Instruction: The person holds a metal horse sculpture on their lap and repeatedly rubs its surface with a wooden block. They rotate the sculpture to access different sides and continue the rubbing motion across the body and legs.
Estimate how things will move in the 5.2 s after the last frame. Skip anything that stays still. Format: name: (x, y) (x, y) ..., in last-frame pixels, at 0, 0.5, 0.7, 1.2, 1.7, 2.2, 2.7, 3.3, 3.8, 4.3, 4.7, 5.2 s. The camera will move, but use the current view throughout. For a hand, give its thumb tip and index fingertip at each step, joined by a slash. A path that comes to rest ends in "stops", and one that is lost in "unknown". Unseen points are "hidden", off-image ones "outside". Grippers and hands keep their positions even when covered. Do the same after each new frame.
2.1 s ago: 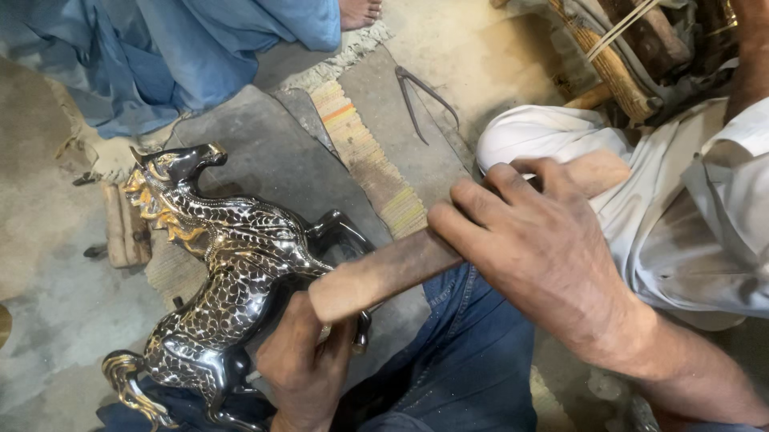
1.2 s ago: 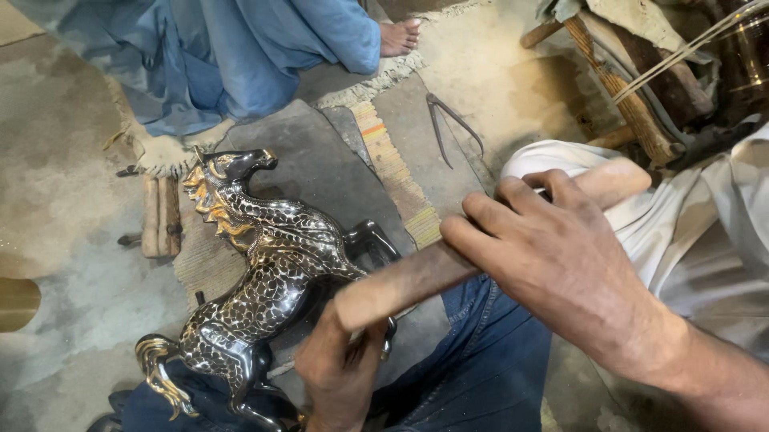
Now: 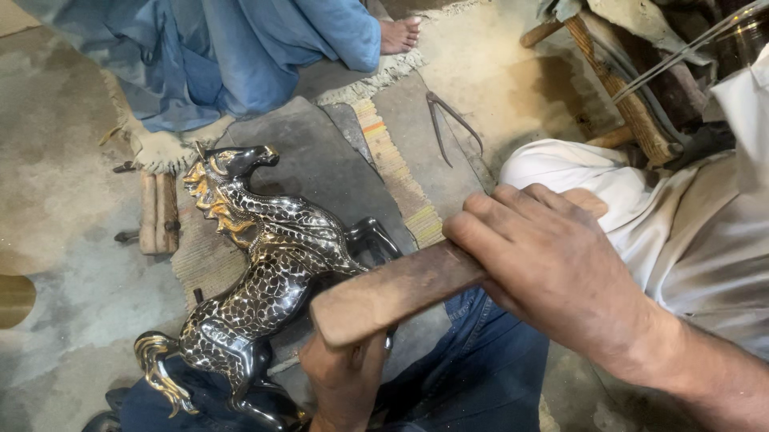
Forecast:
wooden block mallet: (463, 262) (481, 250) (479, 248) (477, 234) (448, 244) (433, 249) (464, 237) (431, 244) (461, 236) (442, 252) (447, 253) (447, 260)
left hand: (388, 318)/(369, 308) (382, 313)/(363, 299) (383, 311)/(359, 291) (380, 310)/(356, 291) (383, 311)/(362, 296) (380, 311)/(358, 306) (382, 313)/(355, 295) (380, 312)/(366, 304) (380, 316)/(356, 299) (379, 318)/(362, 310) (382, 322)/(362, 309) (384, 324)/(366, 315)
right hand: (463, 270)/(451, 225) (495, 258)/(464, 230) (488, 253)/(454, 226) (474, 248)/(433, 217) (459, 257)/(425, 223) (444, 257)/(420, 219) (456, 244)/(427, 217) (435, 256)/(426, 228) (457, 242)/(424, 219) (448, 259)/(414, 234) (450, 254)/(418, 230) (457, 246)/(433, 235)

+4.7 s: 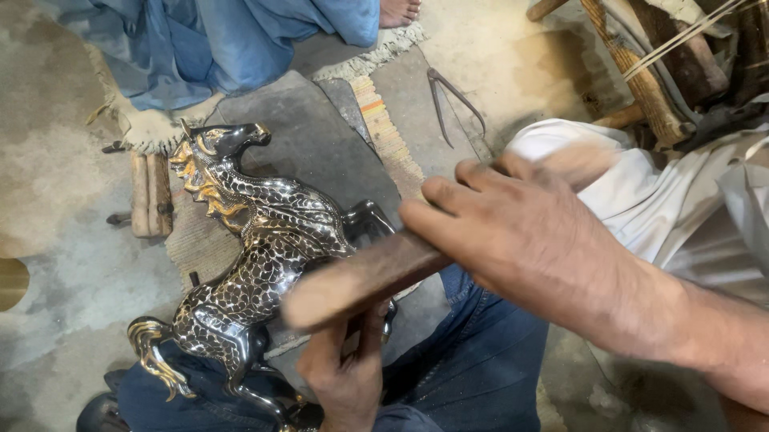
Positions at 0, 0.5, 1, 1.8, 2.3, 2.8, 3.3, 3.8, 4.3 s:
wooden block mallet: (447, 238) (447, 244) (473, 255) (484, 265) (505, 250) (480, 267) (508, 243) (486, 263) (497, 263)
left hand: (380, 306)/(359, 294) (382, 309)/(364, 300) (382, 327)/(365, 316) (389, 317)/(379, 290) (400, 308)/(397, 287) (387, 312)/(387, 291) (395, 313)/(391, 289) (396, 319)/(394, 283) (398, 319)/(400, 283)
right hand: (450, 238)/(417, 213) (457, 230)/(433, 218) (485, 258)/(447, 232) (512, 266)/(494, 225) (516, 264)/(490, 223) (504, 270)/(484, 237) (503, 242)/(495, 220) (505, 268)/(490, 233) (498, 258)/(493, 228)

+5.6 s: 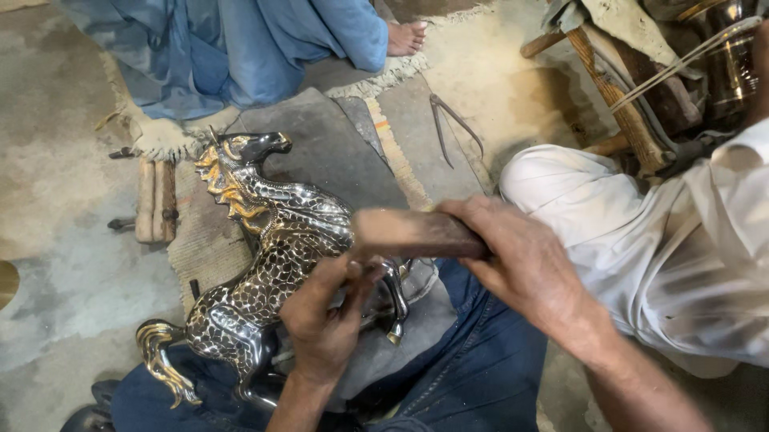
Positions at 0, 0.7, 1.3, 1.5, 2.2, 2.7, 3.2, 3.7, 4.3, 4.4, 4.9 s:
wooden block mallet: (439, 234) (484, 234) (468, 246) (472, 242) (468, 242) (460, 237) (480, 237) (463, 257) (487, 244) (472, 242) (495, 244)
small metal chisel: (367, 271) (359, 265) (352, 259) hidden hidden hidden hidden (359, 264) hidden hidden hidden
left hand: (378, 274)/(363, 257) (375, 280)/(367, 257) (371, 283)/(358, 256) (370, 281)/(360, 254) (364, 283)/(360, 266) (375, 285)/(368, 264) (377, 285)/(371, 270) (375, 296)/(365, 261) (374, 290)/(372, 273) (373, 293)/(370, 270) (379, 294)/(378, 271)
right hand: (455, 257)/(445, 210) (489, 231)/(482, 212) (481, 232)/(473, 209) (487, 236)/(475, 210) (474, 217)/(469, 200) (469, 221)/(472, 219) (490, 233)/(479, 214) (479, 234)/(471, 214) (492, 241)/(486, 220) (492, 249)/(485, 219) (508, 243)/(492, 222)

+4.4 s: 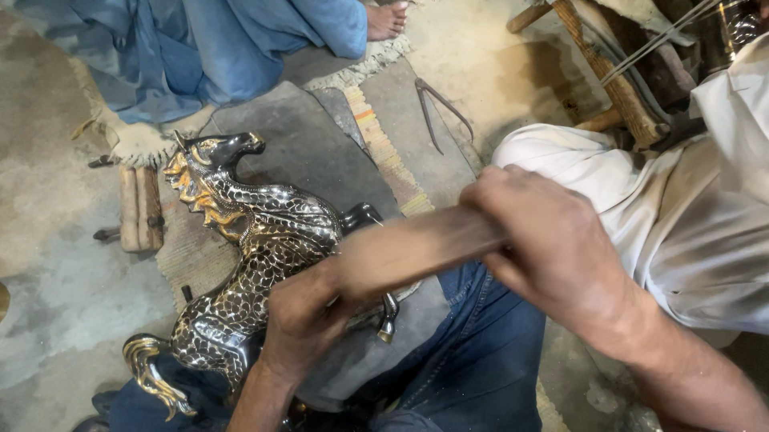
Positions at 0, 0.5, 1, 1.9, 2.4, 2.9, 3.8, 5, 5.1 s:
wooden block mallet: (459, 234) (483, 234) (490, 237) (476, 239) (457, 254) (458, 251) (460, 244) (470, 239) (477, 239)
left hand: (364, 290)/(358, 268) (369, 291)/(366, 269) (368, 300)/(362, 266) (369, 300)/(363, 269) (370, 304)/(364, 269) (359, 302)/(362, 271) (371, 305)/(365, 282) stops
right hand: (481, 240)/(470, 210) (497, 232)/(478, 212) (489, 230)/(482, 211) (474, 237)/(475, 217) (482, 233)/(477, 209) (485, 253)/(475, 214) (486, 255)/(472, 213) (496, 244)/(474, 222) (475, 237)/(467, 220)

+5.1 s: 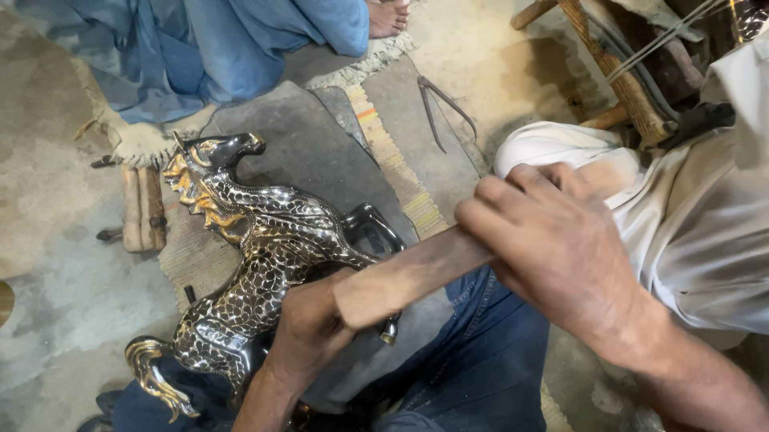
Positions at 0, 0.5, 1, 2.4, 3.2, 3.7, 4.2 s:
wooden block mallet: (481, 240) (458, 257) (454, 254) (486, 250) (459, 259) (458, 249) (476, 261)
left hand: (375, 308)/(368, 283) (377, 314)/(371, 286) (372, 312)/(371, 285) (382, 319)/(383, 285) (382, 317)/(384, 283) (389, 321)/(395, 286) (386, 328)/(391, 302)
right hand: (479, 237)/(471, 220) (479, 246)/(465, 220) (479, 248)/(468, 221) (502, 259)/(478, 223) (476, 261)/(462, 227) (483, 274)/(467, 232) (487, 272)/(473, 235)

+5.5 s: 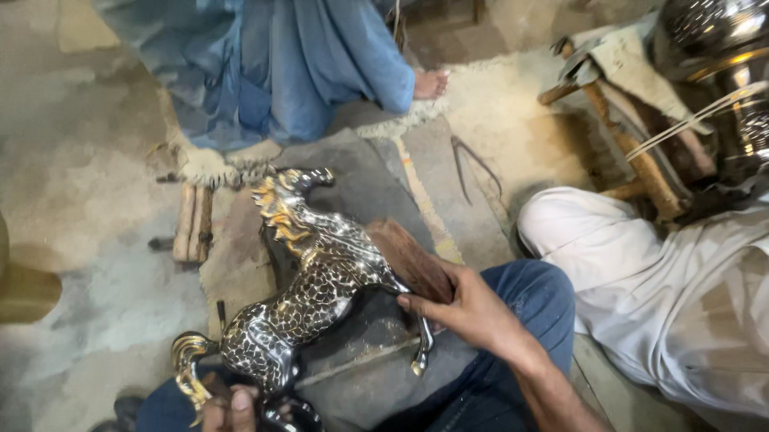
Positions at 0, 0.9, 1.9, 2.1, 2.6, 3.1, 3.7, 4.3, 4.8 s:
wooden block mallet: (412, 264) (450, 290) (483, 259) (461, 245) (469, 220) (463, 200) (459, 225) (447, 218) (438, 203)
black and gold metal horse sculpture: (318, 286) (367, 236) (370, 254) stops
small metal chisel: (217, 386) (290, 208) (384, 274) (386, 270) (384, 269) (391, 259) (385, 268) (385, 266) (381, 258)
left hand: (237, 383)/(238, 376) (291, 225)/(285, 213) (401, 292)/(388, 266) (404, 290)/(391, 262) (400, 286)/(391, 268) (403, 281)/(394, 251) (399, 288)/(392, 268) (400, 288)/(392, 269) (397, 284)/(388, 264)
right hand: (403, 305)/(399, 261) (428, 326)/(437, 283) (483, 296)/(502, 258) (481, 282)/(476, 229) (468, 230)/(463, 195) (488, 231)/(495, 209) (478, 224)/(483, 212) (471, 227)/(474, 209) (471, 225)/(473, 200)

